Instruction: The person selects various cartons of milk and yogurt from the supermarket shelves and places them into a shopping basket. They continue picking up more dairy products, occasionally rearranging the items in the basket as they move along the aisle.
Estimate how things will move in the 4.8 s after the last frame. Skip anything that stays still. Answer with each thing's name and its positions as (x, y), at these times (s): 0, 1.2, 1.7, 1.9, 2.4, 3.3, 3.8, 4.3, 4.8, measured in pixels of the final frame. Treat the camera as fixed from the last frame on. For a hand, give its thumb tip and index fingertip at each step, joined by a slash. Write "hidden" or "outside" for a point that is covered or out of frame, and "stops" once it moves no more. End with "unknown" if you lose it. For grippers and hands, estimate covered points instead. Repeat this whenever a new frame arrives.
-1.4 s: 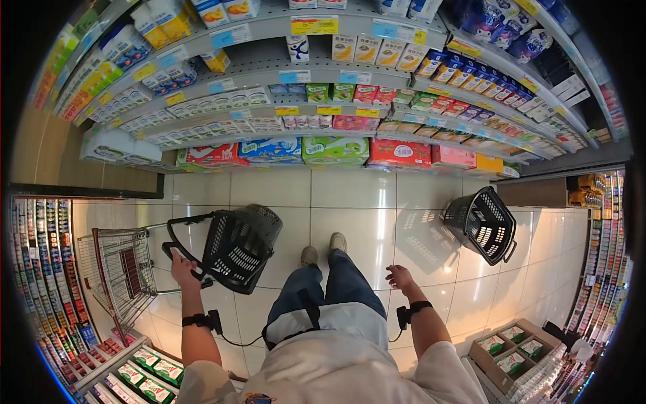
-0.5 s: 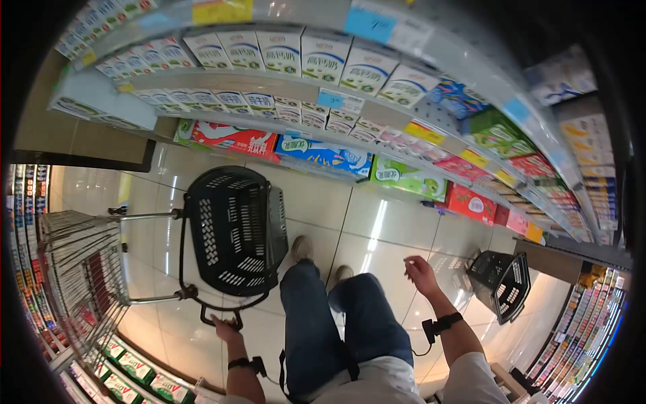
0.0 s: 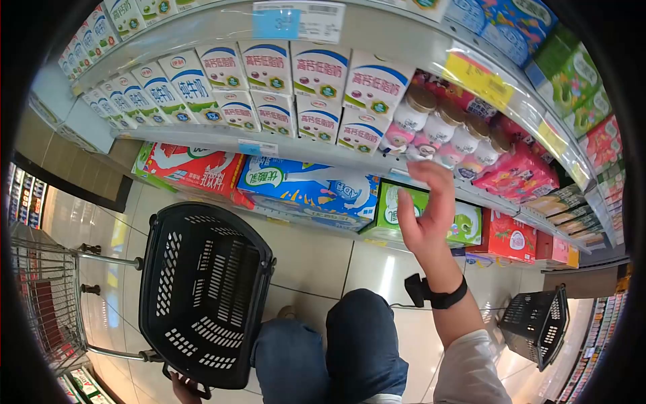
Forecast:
black wheeled shopping basket: (207, 293) (198, 283) stops
white and pink low-fat milk carton: (376, 86) (383, 100) (244, 347) (213, 336) (192, 314) (203, 329) (221, 330) (236, 328) (240, 322)
white and pink low-fat milk carton: (319, 73) (319, 73) (319, 73) (319, 73) (317, 73) (284, 208) (248, 307) (270, 333) (279, 329)
left hand: (167, 372)/(179, 367) (209, 378)/(186, 361) (289, 378)/(217, 341) (244, 363)/(197, 331) (205, 335)/(180, 310) (193, 347)/(201, 297) (204, 340)/(222, 295) (228, 340)/(249, 300) (279, 361)/(260, 297)
right hand: (399, 191)/(410, 171) (403, 81)/(421, 66) (244, 361)/(253, 320) (258, 296)/(281, 234) (328, 91)/(365, 67) (282, 209)/(283, 197) (254, 339)/(260, 291) (279, 368)/(274, 323) (290, 362)/(282, 310)

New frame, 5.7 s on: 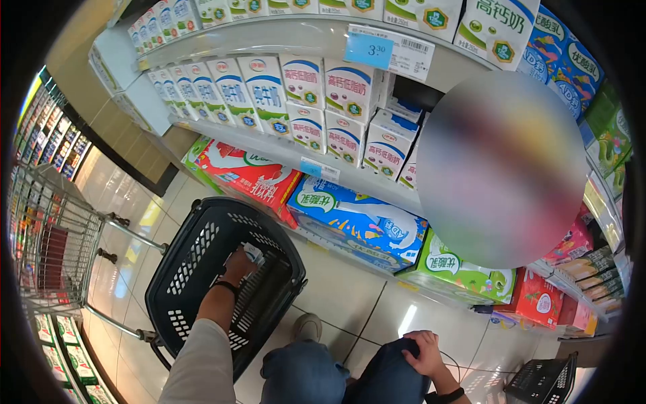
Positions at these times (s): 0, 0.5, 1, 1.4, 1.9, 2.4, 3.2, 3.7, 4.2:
pair of white and pink milk cartons: (349, 89) (349, 89) (349, 89) (349, 89) (353, 95) (388, 107) (407, 109) (401, 111) (398, 117)
left hand: (256, 269)/(240, 246) (259, 261)/(240, 242) (242, 299)/(225, 258) (237, 320)/(218, 274) (262, 330)/(248, 286) (269, 341)/(256, 297) (287, 346)/(276, 306) (289, 349)/(281, 307) (292, 345)/(284, 303)
right hand: (404, 352)/(408, 337) (403, 348)/(405, 331) (379, 188)/(389, 132) (354, 97)/(403, 64) (350, 94)/(368, 70) (392, 93)/(416, 73) (408, 96)/(432, 72) (405, 100)/(420, 79) (400, 114)/(421, 85)

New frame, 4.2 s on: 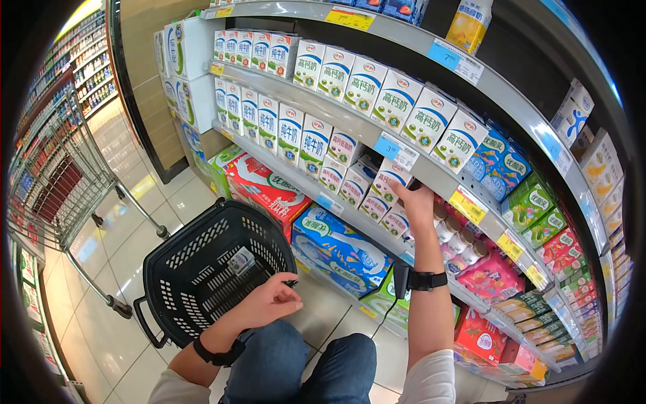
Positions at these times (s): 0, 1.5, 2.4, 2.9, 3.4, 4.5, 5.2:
pair of white and pink milk cartons: (391, 184) (381, 182) (289, 262) (264, 277) (255, 273) stops
left hand: (298, 308)/(296, 281) (302, 302)/(302, 277) (294, 300)/(275, 247) (268, 299)/(266, 259) (258, 281)/(252, 265) (261, 279)/(256, 275) (256, 315)/(253, 305)
right hand: (392, 182)/(409, 167) (363, 194)/(406, 173) (278, 282)/(310, 242) (287, 294)/(292, 265) (388, 307)/(380, 302) (351, 175)/(385, 149) (335, 154)/(349, 148)

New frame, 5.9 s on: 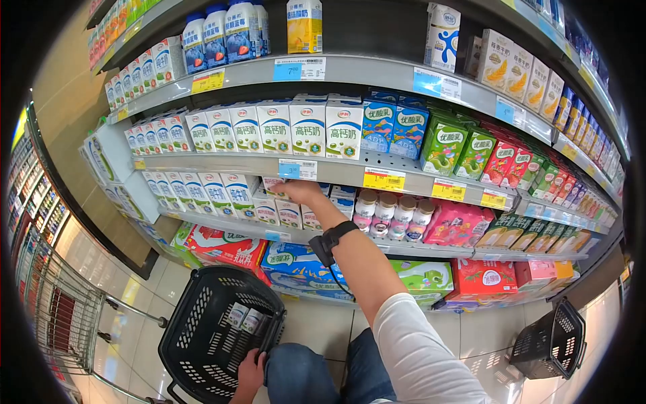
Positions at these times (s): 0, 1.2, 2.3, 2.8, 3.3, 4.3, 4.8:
pair of white and pink milk cartons: (276, 187) (307, 188) (322, 195) (319, 206) (260, 305) (248, 304) (252, 311)
left hand: (263, 354)/(256, 351) (264, 353)/(257, 350) (263, 353)/(257, 349) (263, 353)/(255, 347) (277, 340)/(241, 310) (257, 316)/(238, 296) (256, 318)/(242, 304)
right hand: (270, 191)/(278, 180) (300, 184)/(306, 167) (319, 208)/(325, 181) (312, 227)/(329, 190) (259, 324)/(266, 289) (255, 322)/(264, 308) (327, 307)/(321, 293)

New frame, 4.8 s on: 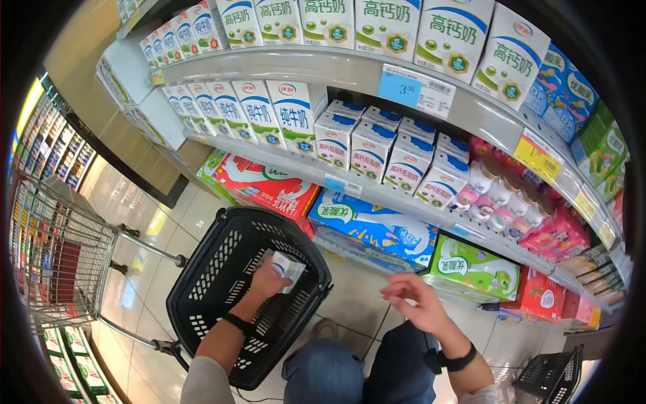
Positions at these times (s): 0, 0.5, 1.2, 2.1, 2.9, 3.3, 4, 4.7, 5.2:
pair of white and pink milk cartons: (286, 271) (297, 282) hidden (299, 289) stops
green yogurt drink carton pack: (602, 146) (602, 146) (602, 146) (600, 142) (596, 141) (593, 142) (600, 145) (613, 247) (510, 329)
left hand: (288, 281)/(274, 259) (306, 280)/(299, 271) (295, 289)/(293, 282) (292, 335)/(281, 328) (290, 338)/(284, 327) (298, 337)/(292, 326) (293, 335)/(287, 325) (293, 335)/(287, 325) (302, 340)/(291, 323)
right hand: (390, 305)/(388, 282) (443, 335)/(444, 323) (578, 294)/(590, 278) unknown

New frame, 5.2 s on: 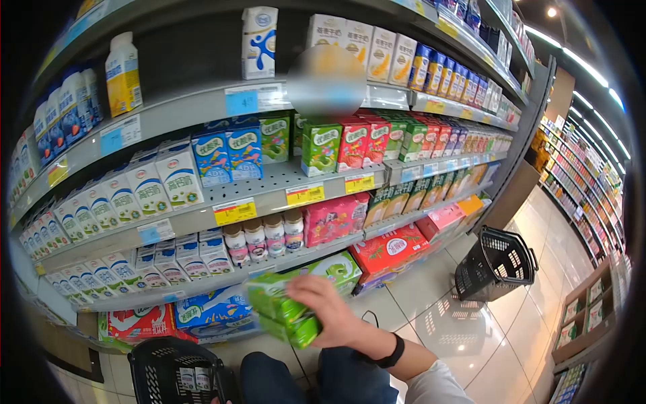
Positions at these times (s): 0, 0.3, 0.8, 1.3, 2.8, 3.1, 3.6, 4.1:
green yogurt drink carton pack: (285, 309) (241, 360) (234, 369) (245, 365) (240, 344) (234, 346) (217, 361) (172, 390)
left hand: (229, 402)/(217, 398) (236, 403)/(215, 397) (251, 379)/(214, 359) (258, 379)/(225, 360) (249, 371)/(212, 348) (234, 366)/(207, 345) (227, 373)/(194, 357) (183, 399)/(160, 390)
right hand: (293, 327)/(292, 291) (256, 373)/(234, 348) (247, 382)/(221, 347) (259, 377)/(234, 344) (245, 359)/(238, 351) (235, 366)/(226, 348) (252, 380)/(225, 346) (253, 381)/(224, 361)

